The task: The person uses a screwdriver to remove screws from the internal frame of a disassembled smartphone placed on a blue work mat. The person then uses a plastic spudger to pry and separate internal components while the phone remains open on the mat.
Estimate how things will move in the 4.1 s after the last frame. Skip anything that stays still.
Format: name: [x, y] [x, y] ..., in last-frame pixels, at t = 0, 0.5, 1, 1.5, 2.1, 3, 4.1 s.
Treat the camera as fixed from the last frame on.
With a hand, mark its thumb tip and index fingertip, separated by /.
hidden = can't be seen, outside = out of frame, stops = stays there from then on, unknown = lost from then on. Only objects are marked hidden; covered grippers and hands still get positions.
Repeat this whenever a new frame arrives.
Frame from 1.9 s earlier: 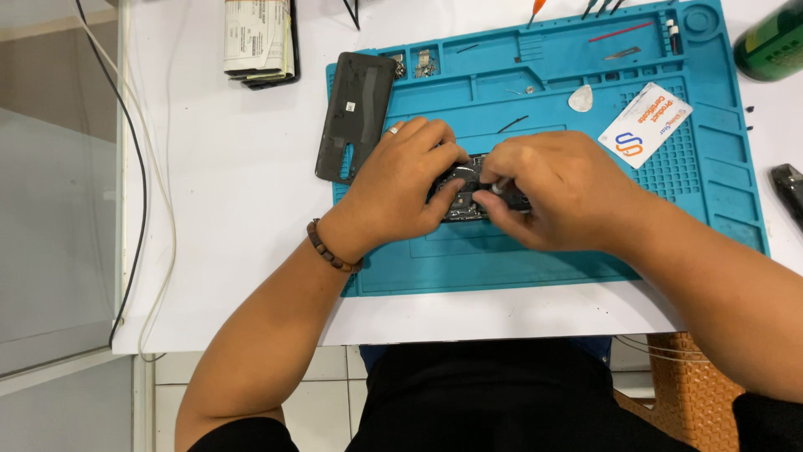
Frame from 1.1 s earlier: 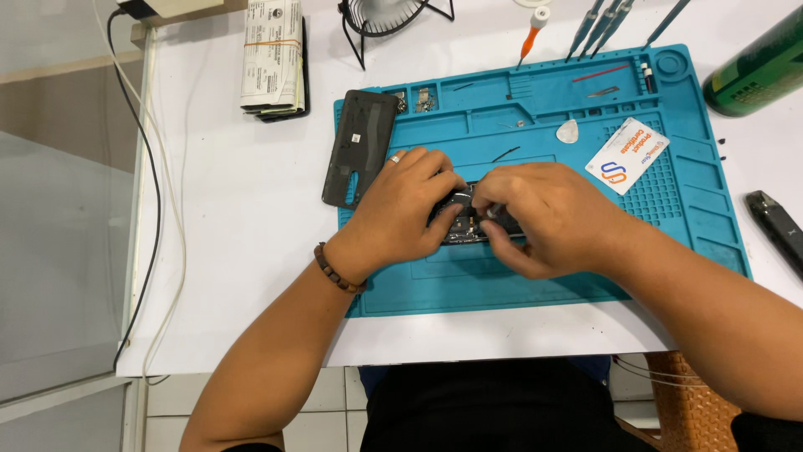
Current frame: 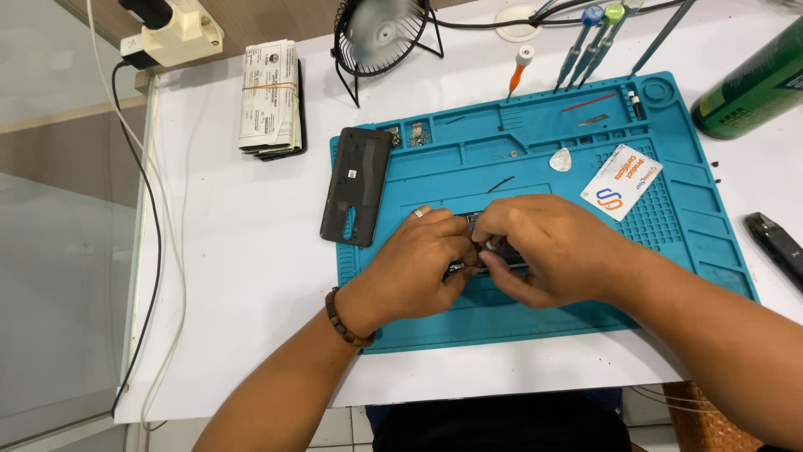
slim gray precision screwdriver: [494, 242] [517, 218] [507, 208] [501, 217] [474, 235] [465, 245] [465, 246]
left hand: [469, 269]/[465, 268] [469, 260]/[462, 262] [431, 195]/[428, 200] [436, 204]/[435, 201] [446, 226]/[442, 220] stops
right hand: [481, 249]/[477, 237] [508, 219]/[516, 190] [494, 204]/[500, 187] [488, 216]/[499, 193] [466, 234]/[472, 217] [450, 261]/[460, 235] [446, 280]/[455, 233]

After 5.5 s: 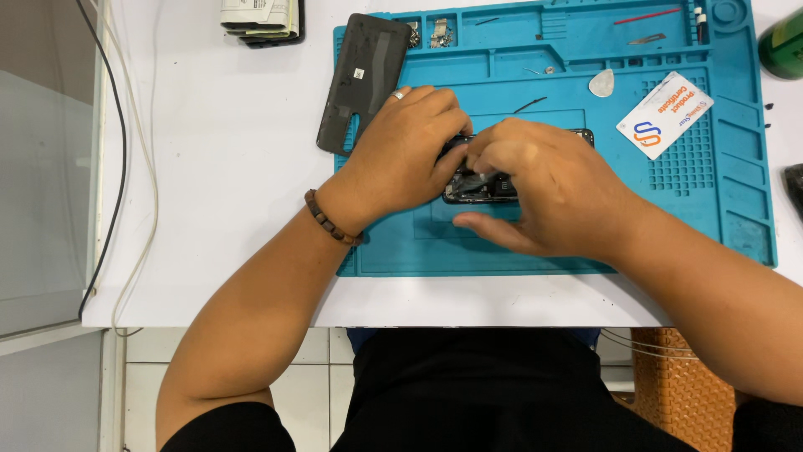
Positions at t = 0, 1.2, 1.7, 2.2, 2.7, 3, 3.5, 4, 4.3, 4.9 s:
right hand: [456, 223]/[483, 167] [481, 191]/[486, 182] [474, 184]/[498, 183] [462, 194]/[502, 175] [458, 204]/[495, 174] [473, 187]/[488, 175] [471, 181]/[499, 169] [469, 181]/[500, 166] [481, 184]/[488, 170] [478, 184]/[487, 173]

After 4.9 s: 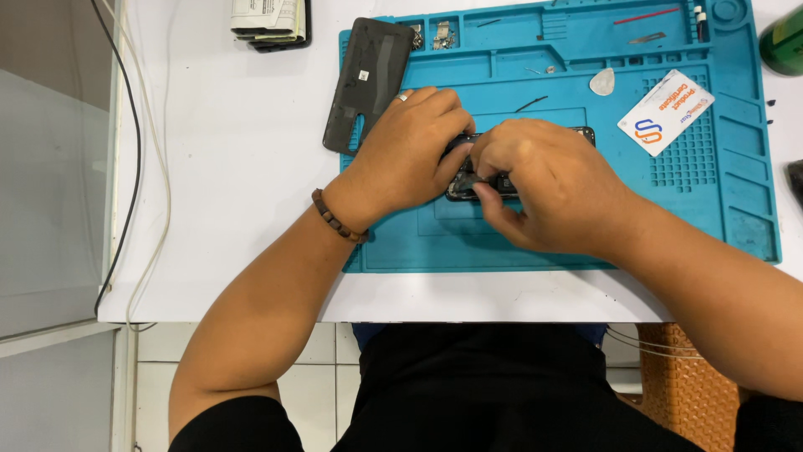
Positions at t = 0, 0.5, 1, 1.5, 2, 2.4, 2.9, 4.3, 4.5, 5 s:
slim gray precision screwdriver: [479, 176] [479, 177] [483, 176] [490, 173] [490, 175] [484, 179] [483, 180] [489, 170] [492, 168] [538, 123]
left hand: [468, 144]/[465, 139] [469, 145]/[466, 142] [472, 144]/[466, 142] [475, 144]/[467, 140] [474, 145]/[466, 141] [468, 144]/[467, 141] [468, 144]/[465, 141] [473, 145]/[467, 140] [472, 144]/[466, 139] [436, 143]/[470, 135]
right hand: [478, 182]/[487, 170] [479, 186]/[488, 175] [470, 183]/[487, 169] [460, 189]/[499, 170] [459, 194]/[500, 170] [472, 191]/[486, 167] [480, 187]/[487, 178] [472, 176]/[495, 160] [478, 176]/[495, 155] [520, 132]/[556, 105]

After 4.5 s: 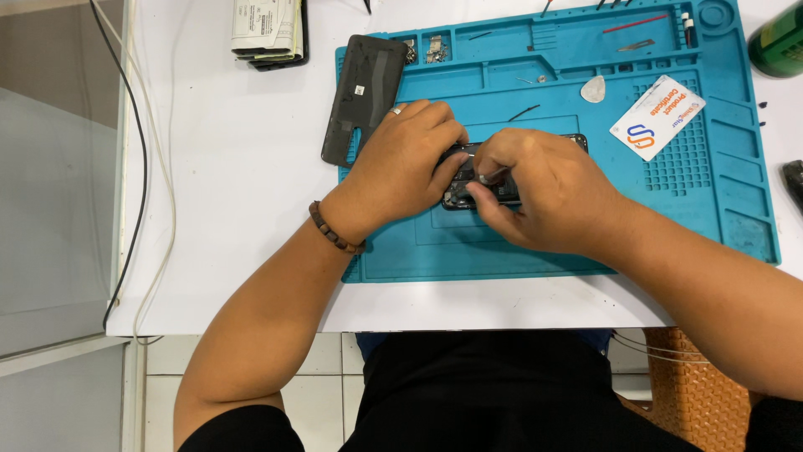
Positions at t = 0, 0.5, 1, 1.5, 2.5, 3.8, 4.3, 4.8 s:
slim gray precision screwdriver: [486, 177] [529, 132] [542, 112] [521, 134] [508, 146] [495, 159] [499, 159] [483, 159]
left hand: [466, 154]/[460, 149] [431, 153]/[464, 145] [462, 128]/[459, 140] [453, 124]/[455, 118] [466, 156]/[466, 143] stops
right hand: [472, 185]/[488, 165] [511, 141]/[545, 115] [525, 116]/[569, 90] [508, 139]/[532, 111] [494, 152]/[513, 129] [486, 171]/[496, 143] [487, 160]/[510, 145] [470, 162]/[486, 147]

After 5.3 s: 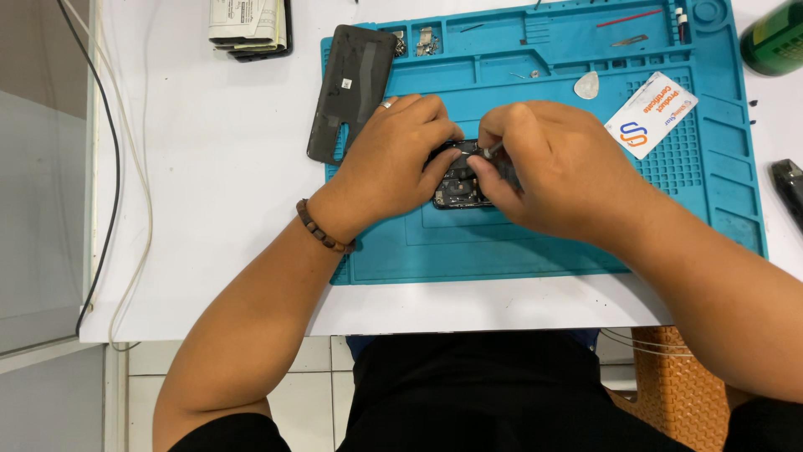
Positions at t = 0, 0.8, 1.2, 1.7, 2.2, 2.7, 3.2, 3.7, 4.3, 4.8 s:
right hand: [476, 163]/[494, 135] [469, 183]/[488, 134] [476, 174]/[486, 161] [464, 167]/[498, 152] [481, 174]/[487, 155] [476, 165]/[490, 161] [459, 177]/[492, 146] [459, 174]/[490, 142] [464, 178]/[492, 145] [477, 178]/[485, 149]

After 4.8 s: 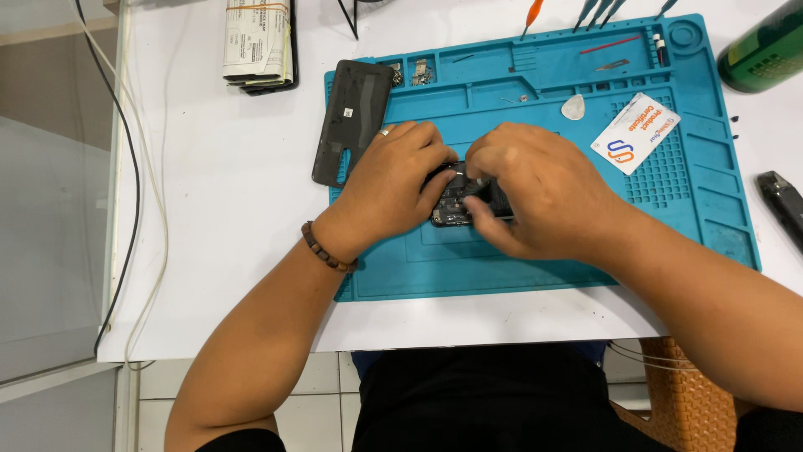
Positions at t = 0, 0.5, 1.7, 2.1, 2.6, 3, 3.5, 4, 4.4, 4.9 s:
right hand: [469, 198]/[474, 171] [472, 192]/[476, 172] [474, 186]/[477, 170] [467, 179]/[486, 162] [460, 184]/[489, 159] [460, 197]/[477, 164] [475, 186]/[474, 169] [471, 187]/[479, 167] [458, 189]/[486, 160] [458, 197]/[484, 164]

